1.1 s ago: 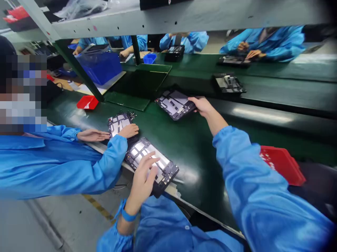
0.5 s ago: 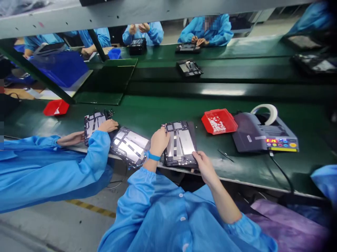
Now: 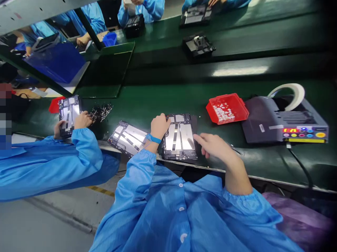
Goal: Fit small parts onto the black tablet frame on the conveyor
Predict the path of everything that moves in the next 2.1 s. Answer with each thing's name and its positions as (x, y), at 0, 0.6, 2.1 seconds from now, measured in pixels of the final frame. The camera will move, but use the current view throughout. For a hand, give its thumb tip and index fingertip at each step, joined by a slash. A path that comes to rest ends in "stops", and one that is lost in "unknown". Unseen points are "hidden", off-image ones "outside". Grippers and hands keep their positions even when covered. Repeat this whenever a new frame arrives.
right hand: (193, 137)/(198, 147) (171, 119)/(167, 120) (170, 121)/(170, 122)

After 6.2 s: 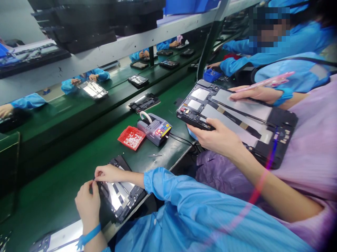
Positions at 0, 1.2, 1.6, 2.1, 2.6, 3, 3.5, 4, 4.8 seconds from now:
small white part: hidden hidden hidden hidden (118, 158) (102, 187) (107, 182) (108, 181) hidden
left hand: (92, 182)/(95, 184) (95, 185)/(97, 186) (92, 188)/(97, 187) (100, 191)/(104, 191) (103, 187)/(106, 190) (96, 198)/(100, 194) (99, 201)/(105, 194) (100, 201)/(106, 191) (105, 197)/(109, 187)
right hand: (95, 180)/(98, 181) (97, 182)/(101, 181) (94, 184)/(99, 184) (133, 142)/(130, 142) (120, 157)/(119, 159) (102, 186)/(108, 184) (108, 184)/(110, 182) stops

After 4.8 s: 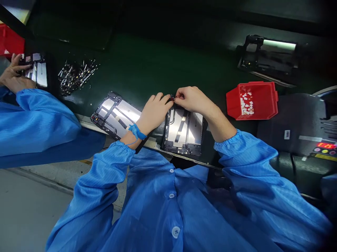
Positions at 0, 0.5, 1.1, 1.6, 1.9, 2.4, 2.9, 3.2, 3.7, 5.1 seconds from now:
short strip of tape: hidden hidden hidden hidden hidden (216, 106) (176, 99) stops
left hand: (167, 107)/(173, 103) (166, 107)/(175, 102) (170, 97)/(176, 99) (173, 104)/(172, 104) (169, 108)/(169, 104) stops
right hand: (176, 100)/(175, 102) (178, 99)/(177, 103) (225, 91)/(217, 100) outside/(304, 160) (309, 151)/(293, 154) (222, 107)/(220, 113) (176, 99)/(178, 100) (175, 99)/(178, 100) (176, 97)/(175, 101) (174, 95)/(180, 97)

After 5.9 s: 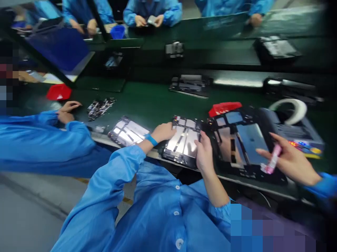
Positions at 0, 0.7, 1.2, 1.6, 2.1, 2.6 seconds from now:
black tablet frame with silver panels: (183, 141) (144, 108) (127, 108) (115, 108) (101, 107) (101, 107)
black tablet frame with silver panels: (190, 85) (190, 85) (181, 83) (178, 86) (175, 81) (174, 132)
left hand: (176, 130)/(173, 129) (132, 97)/(131, 101) unknown
right hand: (197, 140)/(201, 130) (170, 93)/(171, 84) (180, 75)/(185, 76) (177, 78)/(186, 80) (173, 67)/(181, 69) (184, 118)/(186, 125)

